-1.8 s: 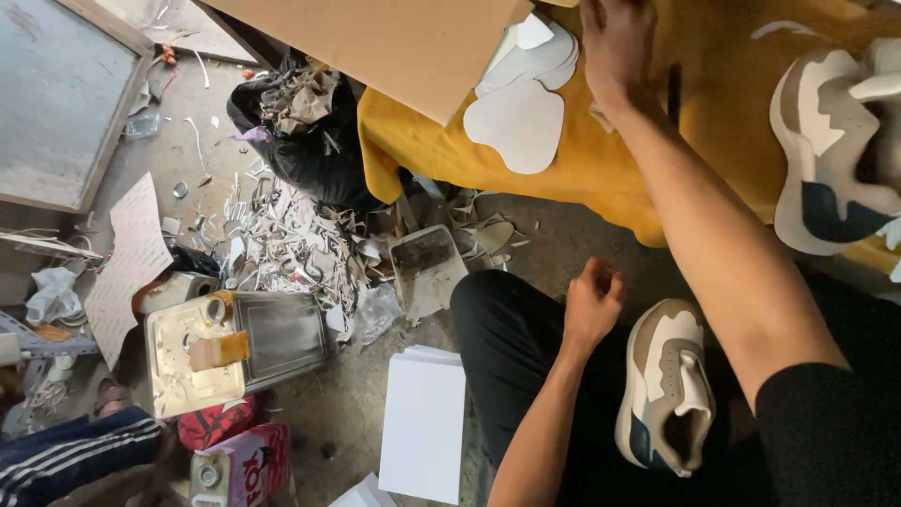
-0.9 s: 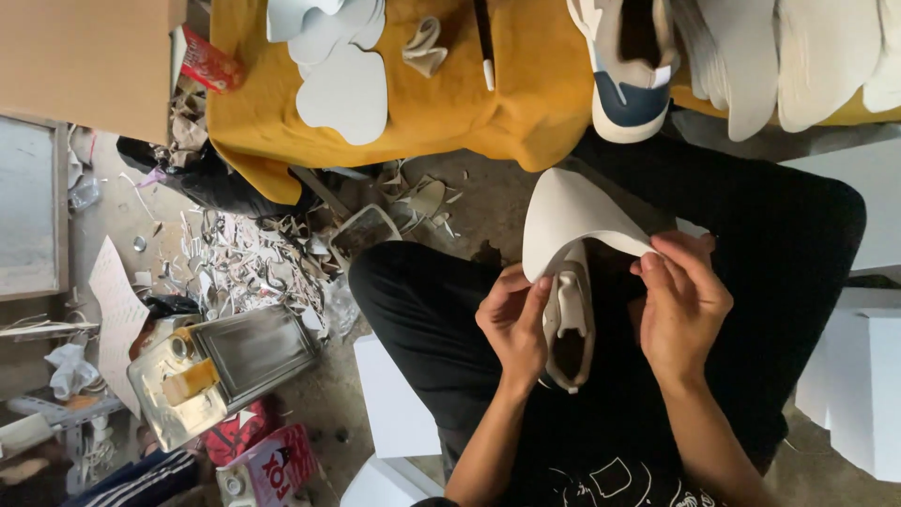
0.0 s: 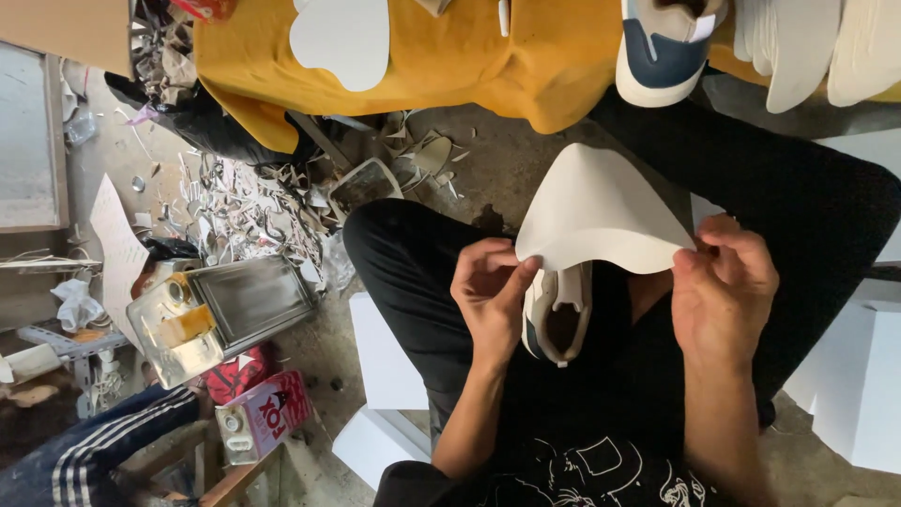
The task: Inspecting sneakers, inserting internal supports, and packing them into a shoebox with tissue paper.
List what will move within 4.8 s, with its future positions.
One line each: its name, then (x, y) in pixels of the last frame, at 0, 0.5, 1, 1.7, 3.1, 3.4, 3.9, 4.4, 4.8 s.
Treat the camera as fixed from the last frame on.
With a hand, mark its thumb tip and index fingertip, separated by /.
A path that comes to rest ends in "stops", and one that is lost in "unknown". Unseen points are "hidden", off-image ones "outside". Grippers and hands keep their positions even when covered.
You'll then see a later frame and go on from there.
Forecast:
white cardboard shoe support: (598, 211) (591, 207) (598, 211) (596, 213) (613, 225) (606, 209) (599, 209) (574, 258) (588, 377)
left hand: (535, 261)/(515, 255) (538, 270)/(529, 266) (549, 283)/(540, 283) (538, 286)/(531, 287) (570, 308)/(560, 306) (554, 283)/(531, 272) (544, 282)/(527, 271) (526, 320)/(521, 312) (544, 411)/(539, 418)
right hand: (680, 255)/(707, 238) (665, 258)/(683, 247) (673, 253)/(715, 251) (674, 256)/(689, 241) (721, 274)/(707, 261) (694, 282)/(696, 256) (665, 273)/(684, 255) (645, 320)/(653, 321) (652, 416)/(659, 412)

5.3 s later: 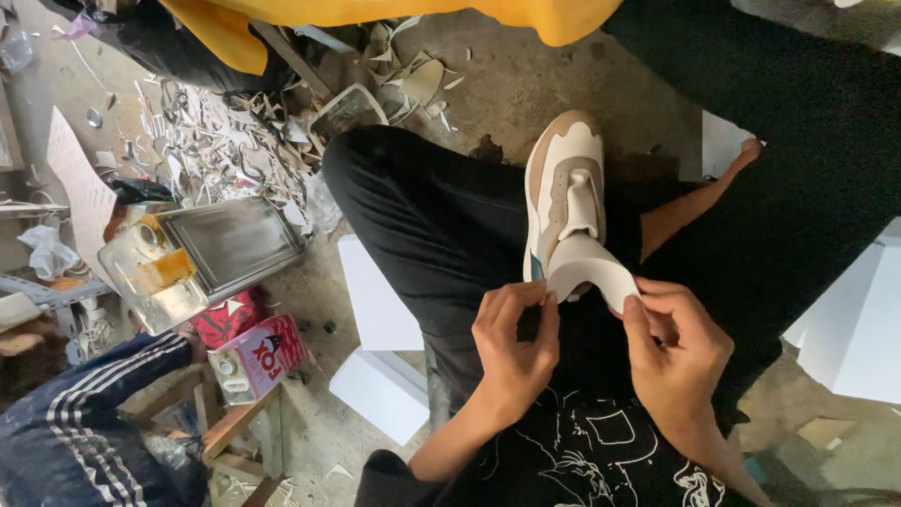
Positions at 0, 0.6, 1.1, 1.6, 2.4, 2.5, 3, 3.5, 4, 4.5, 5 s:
beige and navy sneaker: (565, 194) (566, 193) (563, 190) (570, 189) (573, 191) (574, 188) (575, 187) (576, 183) (576, 187) (574, 198) (580, 208)
white cardboard shoe support: (588, 270) (577, 250) hidden hidden hidden hidden hidden hidden hidden hidden hidden
left hand: (550, 297)/(547, 297) (545, 265)/(542, 268) (543, 248)/(532, 214) (553, 226)/(548, 170) (559, 247)/(581, 217) (569, 245)/(597, 206) (557, 228)/(607, 211) (553, 232)/(594, 189) (547, 233)/(590, 199) (570, 259)/(577, 211) (515, 221)/(506, 190)
right hand: (626, 300)/(634, 300) (593, 269)/(611, 276) (586, 239)/(614, 233) (582, 225)/(575, 211) (585, 239)/(586, 226) (590, 237)/(594, 225) (621, 216)/(616, 206) (589, 227)/(604, 202) (607, 235)/(597, 214) (596, 271)/(618, 256) (577, 279)/(629, 210)

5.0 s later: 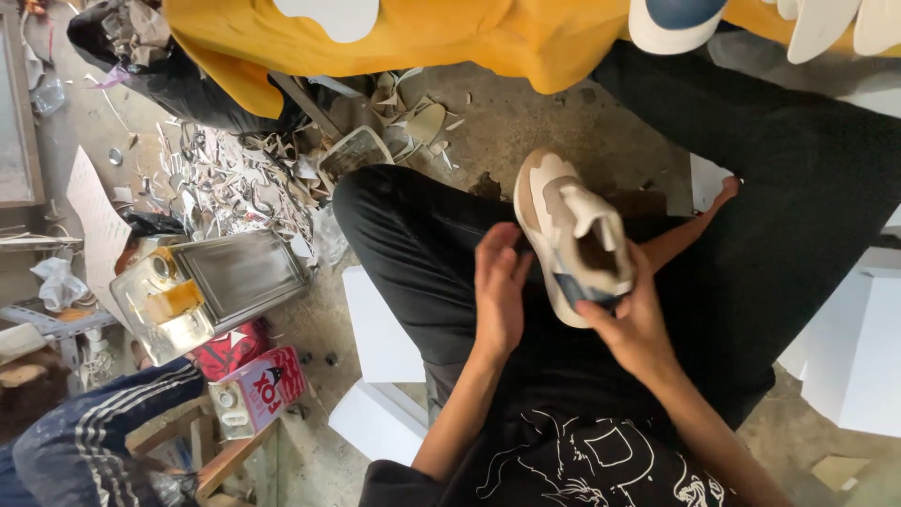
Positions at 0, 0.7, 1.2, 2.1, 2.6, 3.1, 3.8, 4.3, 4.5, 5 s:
beige and navy sneaker: (572, 239) (518, 217) (525, 216) (567, 234) (594, 247) (588, 246) (592, 253) (567, 249) (552, 245) (534, 220)
left hand: (511, 251)/(504, 223) (458, 177)/(544, 154) (467, 181)/(527, 159) (486, 179)/(545, 169) (477, 178)/(520, 173) (473, 187)/(516, 184) (468, 190)/(513, 187) (497, 178)/(566, 173) (497, 181)/(566, 176) (469, 187)/(528, 165)
right hand: (572, 306)/(618, 241) (553, 273)/(582, 284) (584, 264)/(597, 269) (559, 294)/(534, 274) (560, 289)/(565, 275) (566, 289)/(576, 269) (577, 293)/(592, 279) (576, 289)/(569, 275) (564, 280)/(537, 279) (575, 279)/(583, 240)

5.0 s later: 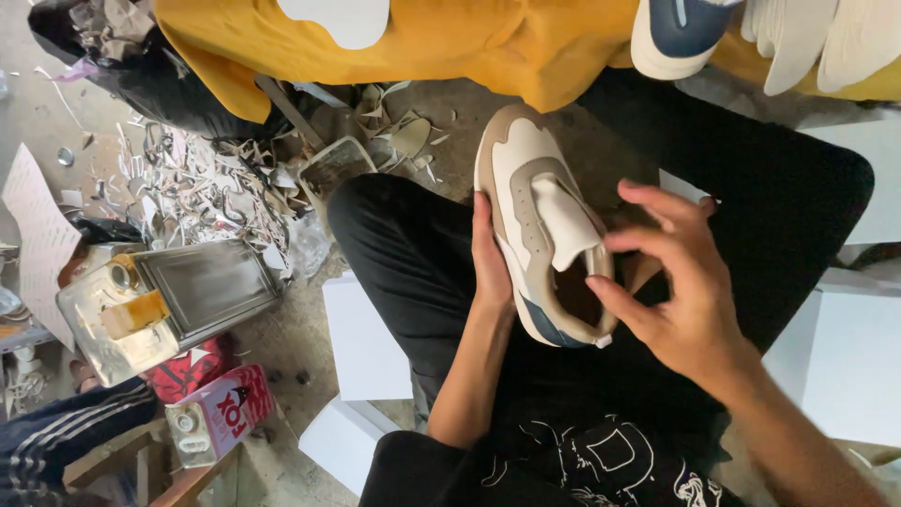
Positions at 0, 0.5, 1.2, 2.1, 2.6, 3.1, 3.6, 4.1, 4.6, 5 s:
beige and navy sneaker: (543, 225) (577, 117) outside outside stops
white cardboard shoe support: (336, 18) (336, 18) outside outside (671, 108) (651, 131) (651, 109) (654, 108) (658, 113) (611, 141)
left hand: (480, 192)/(536, 173) (471, 71)/(549, 42) outside outside (552, 183)/(549, 186) (571, 247)/(573, 249) (576, 222)/(557, 227) (567, 201)/(561, 205) (572, 181)/(533, 191) (555, 197)/(542, 195)
right hand: (596, 280)/(606, 241) (541, 273)/(643, 162) outside (556, 212)/(554, 189) (684, 157)/(775, 178) (748, 165)/(773, 152) (777, 169)/(756, 162) (756, 168)/(732, 165) (755, 157)/(753, 168) (684, 206)/(687, 197)

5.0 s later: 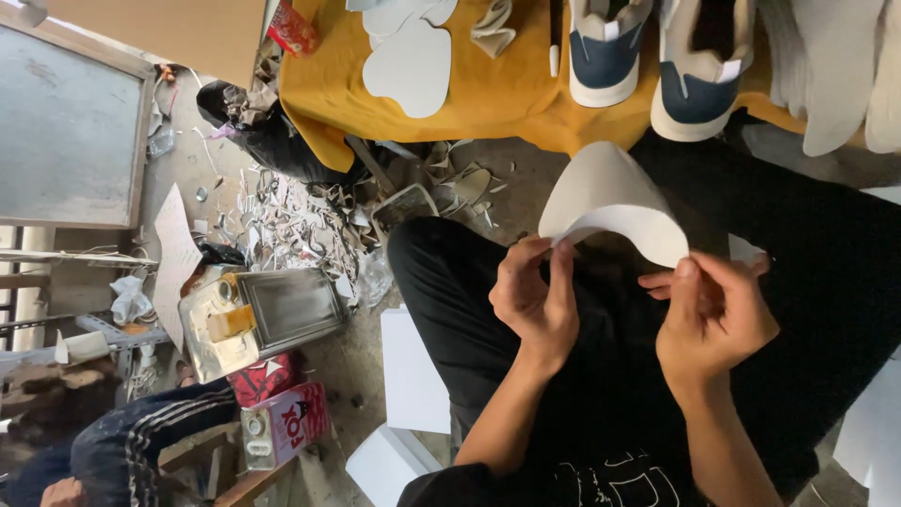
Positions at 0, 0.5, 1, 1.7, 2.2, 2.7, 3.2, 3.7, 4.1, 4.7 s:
beige and navy sneaker: (701, 63) (701, 63) (701, 63) (701, 63) (701, 63) (718, 10) (705, 21) (693, 36) stops
white cardboard shoe support: (610, 201) (645, 193) (624, 196) (758, 10) (726, 11) outside outside outside outside hidden
left hand: (564, 246)/(551, 245) (569, 244)/(553, 226) (548, 246)/(545, 234) (668, 61)/(657, 59) (671, 33)/(675, 41) (651, 37)/(661, 23) (652, 1)/outside (644, 16)/outside (656, 15)/outside (647, 14)/outside
right hand: (687, 260)/(693, 253) (719, 271)/(721, 267) (667, 257)/(706, 248) (862, 1)/(870, 27) (770, 14)/(786, 20) (754, 16)/(766, 17) (762, 2)/(766, 5) (745, 16)/(744, 28) (734, 13)/(738, 14) (744, 7)/outside

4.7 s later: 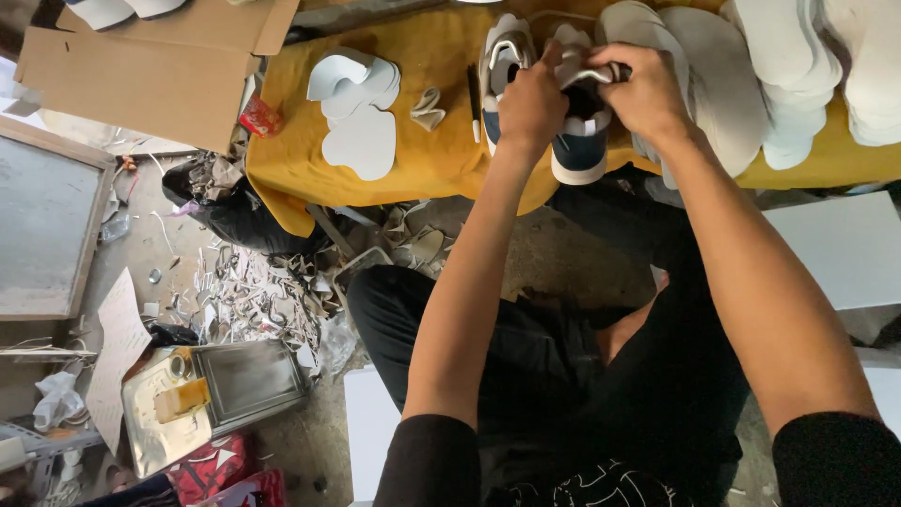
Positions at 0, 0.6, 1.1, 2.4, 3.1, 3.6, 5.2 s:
beige and navy sneaker: (577, 106) (580, 96) (573, 83) (567, 73) stops
white shoebox: (838, 251) (838, 251) (838, 251) (838, 251) (838, 251) (848, 270) (571, 350)
left hand: (541, 93)/(560, 57) (577, 91)/(587, 51) (515, 86)/(509, 57) (525, 283)/(517, 272) (531, 282)/(516, 266) (528, 283)/(514, 269) outside/(477, 467)
right hand: (603, 85)/(582, 64) (594, 92)/(579, 65) (552, 146)/(607, 88) (521, 316)/(531, 294) (781, 291)/(825, 326) (822, 329)/(797, 332) outside/(652, 377)

